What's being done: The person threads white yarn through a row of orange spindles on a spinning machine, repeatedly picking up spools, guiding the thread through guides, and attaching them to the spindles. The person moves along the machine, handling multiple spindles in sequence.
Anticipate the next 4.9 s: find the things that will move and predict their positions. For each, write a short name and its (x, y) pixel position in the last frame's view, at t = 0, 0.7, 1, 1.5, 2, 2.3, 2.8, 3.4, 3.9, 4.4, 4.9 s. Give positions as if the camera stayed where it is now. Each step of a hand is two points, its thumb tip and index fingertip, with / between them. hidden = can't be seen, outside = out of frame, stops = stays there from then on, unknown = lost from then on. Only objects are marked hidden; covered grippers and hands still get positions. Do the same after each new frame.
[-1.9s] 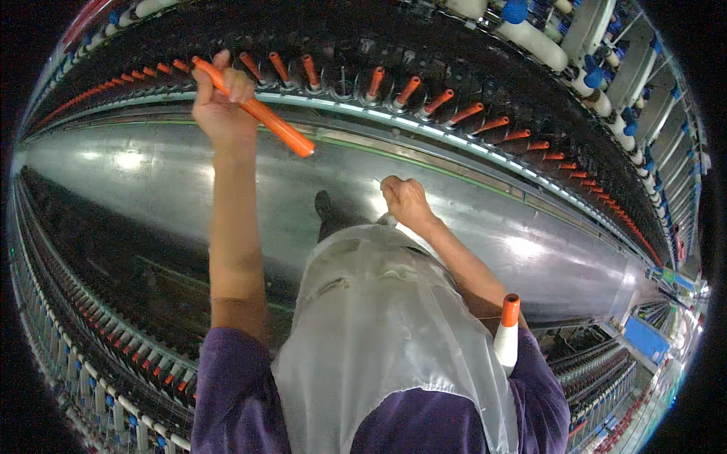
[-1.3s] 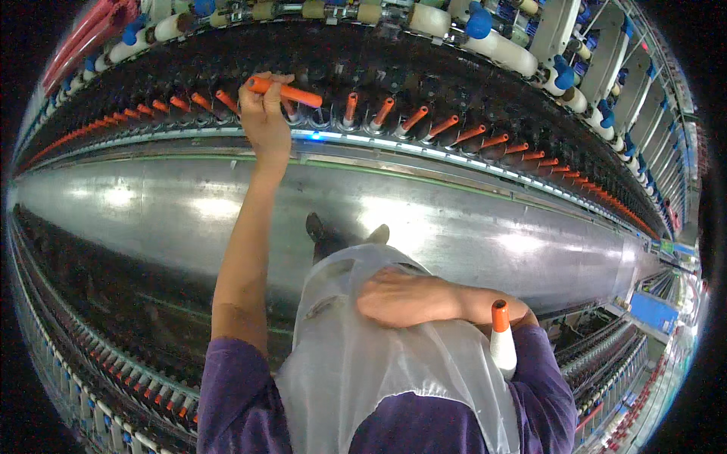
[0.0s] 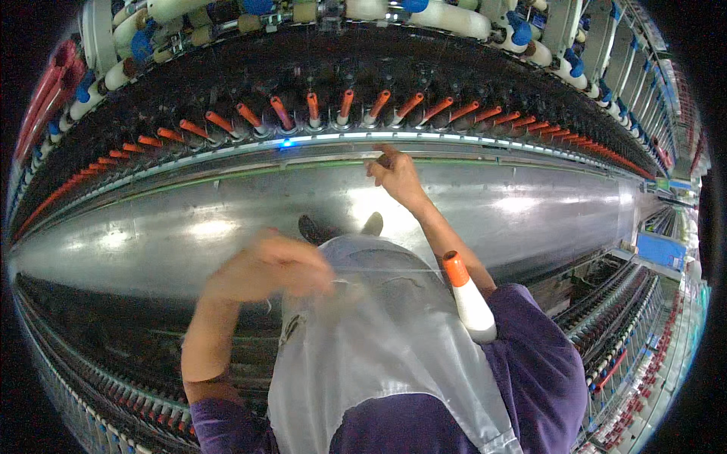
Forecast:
left hand: (329, 280)/(333, 281) (291, 145)/(292, 148) (289, 149)/(292, 148) (278, 133)/(277, 136) (278, 104)/(276, 104) (280, 126)/(290, 129) (286, 142)/(282, 130) (202, 126)/(227, 116) (263, 155)/(297, 152) (319, 175)/(345, 179) (275, 158)/(303, 159)
right hand: (366, 167)/(370, 149) (369, 156)/(367, 159) (366, 150)/(365, 154) (356, 142)/(353, 145) (327, 147)/(319, 144) (343, 173)/(332, 162) (285, 131)/(264, 121) (306, 123)/(300, 111) (276, 139)/(275, 114) (323, 138)/(321, 132) (331, 135)/(332, 133)

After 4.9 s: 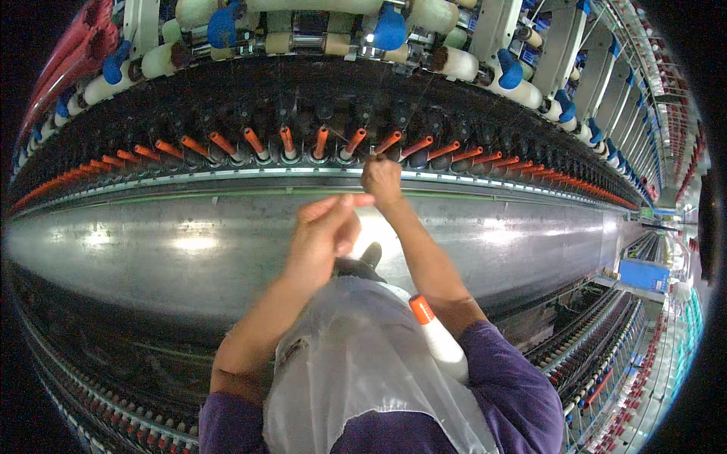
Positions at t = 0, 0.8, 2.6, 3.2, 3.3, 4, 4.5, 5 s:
full white yarn bobbin with orange tip: (440, 338) (440, 338) (440, 338) (440, 338) (440, 338) (539, 328) (479, 294) (448, 281)
orange bobbin with white yarn band: (387, 142) (387, 142) (387, 142) (387, 142) (387, 142) (387, 142) (428, 155) (417, 194)
white clearer roller: (309, 5) (309, 5) (287, 87) (298, 34) (303, 37) hidden hidden hidden
left hand: (345, 199)/(368, 202) (340, 132)/(351, 148) (383, 354)/(401, 368) (455, 372)/(469, 376) (467, 362)/(485, 360) (401, 163)/(387, 144) (450, 130)/(447, 118) (421, 148)/(435, 146)
right hand: (363, 170)/(364, 169) (327, 140)/(318, 142) (297, 80)/(268, 38) (305, 95)/(286, 55) (329, 151)/(317, 117) (540, 311)/(526, 305) (462, 285)/(468, 282) (465, 249)/(460, 231)

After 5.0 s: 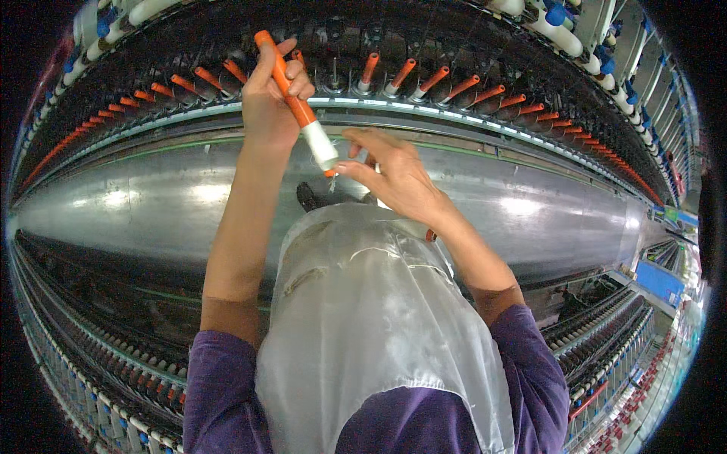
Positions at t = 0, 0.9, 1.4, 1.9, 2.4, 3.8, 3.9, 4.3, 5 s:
orange bobbin with white yarn band: (296, 104) (255, 125) (236, 188) (224, 194) (217, 182) (222, 148) (223, 138) (235, 135) (234, 124)
left hand: (261, 48)/(295, 45) (225, 106)/(230, 103) (239, 184)/(237, 180) (214, 171)/(222, 165) (199, 158)/(209, 151) (192, 129)/(207, 123) (188, 119)/(205, 111) (187, 114)/(207, 102) (193, 103)/(210, 92)
right hand: (346, 164)/(349, 145) (373, 137)/(374, 145) (345, 104)/(340, 95) (344, 92)/(343, 91) (340, 88)/(340, 87) (326, 183)/(322, 178) (346, 189)/(335, 168) (300, 182)/(297, 184) (527, 197)/(524, 193)

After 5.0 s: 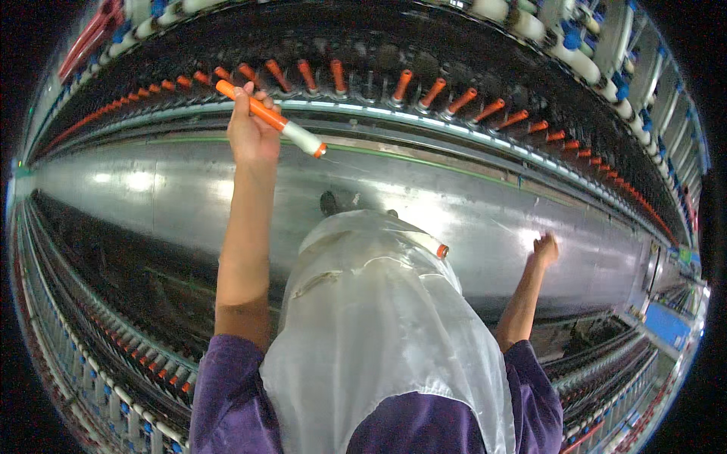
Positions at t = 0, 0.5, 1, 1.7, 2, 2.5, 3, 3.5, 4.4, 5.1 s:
orange bobbin with white yarn band: (271, 118) (313, 120) (310, 134) (231, 158) (220, 153) (232, 154) (203, 150) (229, 135) (201, 144) (206, 141)
left hand: (235, 92)/(252, 85) (279, 93)/(296, 84) (289, 103)/(301, 95) (208, 127)/(222, 128) (191, 123)/(212, 116) (203, 119)/(224, 115) (173, 122)/(193, 116) (196, 117)/(218, 104) (172, 119)/(191, 110) (172, 120)/(195, 107)
right hand: (545, 225)/(542, 221) (476, 229)/(470, 232) (460, 223)/(470, 198) (484, 271)/(489, 249) (357, 271)/(350, 267) (425, 247)/(428, 212) (539, 299)/(535, 294) (388, 270)/(383, 279) (505, 290)/(500, 289) (472, 266)/(459, 274)

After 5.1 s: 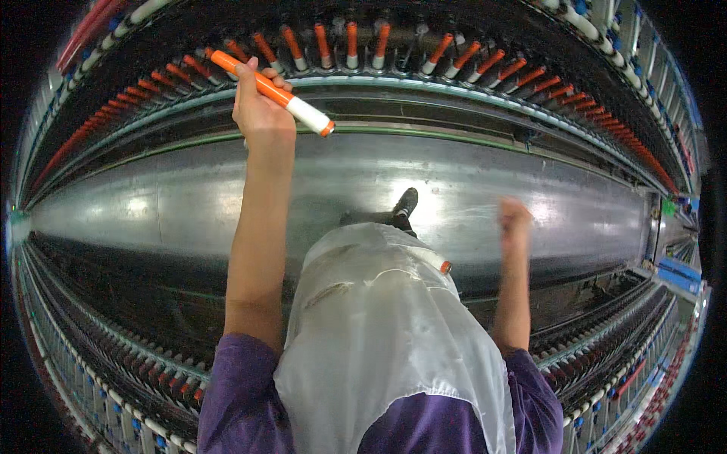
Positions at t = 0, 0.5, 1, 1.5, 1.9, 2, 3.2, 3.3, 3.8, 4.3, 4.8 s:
orange bobbin with white yarn band: (273, 92) (323, 85) (270, 97) (317, 85) (289, 97) (311, 93) (346, 102) (350, 98) (344, 105) (437, 140) (329, 145)
left hand: (238, 67)/(258, 60) (289, 60)/(307, 52) (245, 77)/(256, 75) (295, 60)/(302, 66) (267, 75)/(274, 79) (288, 69)/(294, 74) (323, 66)/(355, 68) (325, 64)/(354, 64) (324, 78)/(329, 82) (445, 128)/(444, 142) (343, 146)/(334, 141)
right hand: (519, 208)/(509, 218) (412, 167)/(413, 141) (553, 244)/(550, 238) (406, 205)/(397, 204) (555, 242)/(550, 239) (521, 209)/(517, 207) (358, 146)/(368, 147) (365, 140)/(370, 140) (399, 153)/(399, 154) (508, 107)/(505, 109) (504, 105)/(500, 100)

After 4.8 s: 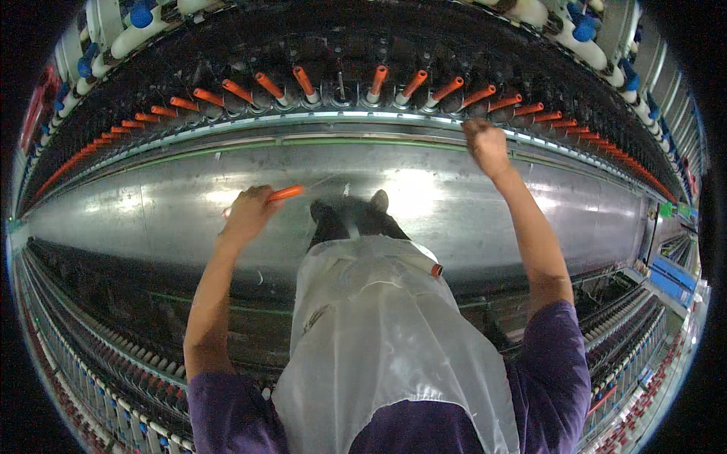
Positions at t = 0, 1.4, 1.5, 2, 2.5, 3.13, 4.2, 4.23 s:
orange bobbin with white yarn band: (264, 201) (302, 110) (320, 74) (342, 81) (337, 80) (328, 77) hidden hidden
white clearer roller: hidden outside outside outside outside (408, 191) (431, 7) outside
left hand: (278, 202)/(270, 193) (303, 113)/(304, 99) (326, 84)/(328, 66) (354, 81)/(347, 76) (350, 29)/outside (396, 234)/(453, 205) (404, 24)/(420, 4) (420, 11)/outside
right hand: (470, 138)/(465, 130) (371, 96)/(358, 94) (384, 86)/(372, 84) outside (380, 114)/(370, 115) (369, 49)/(372, 47) (439, 26)/(434, 13) (455, 56)/(450, 41)

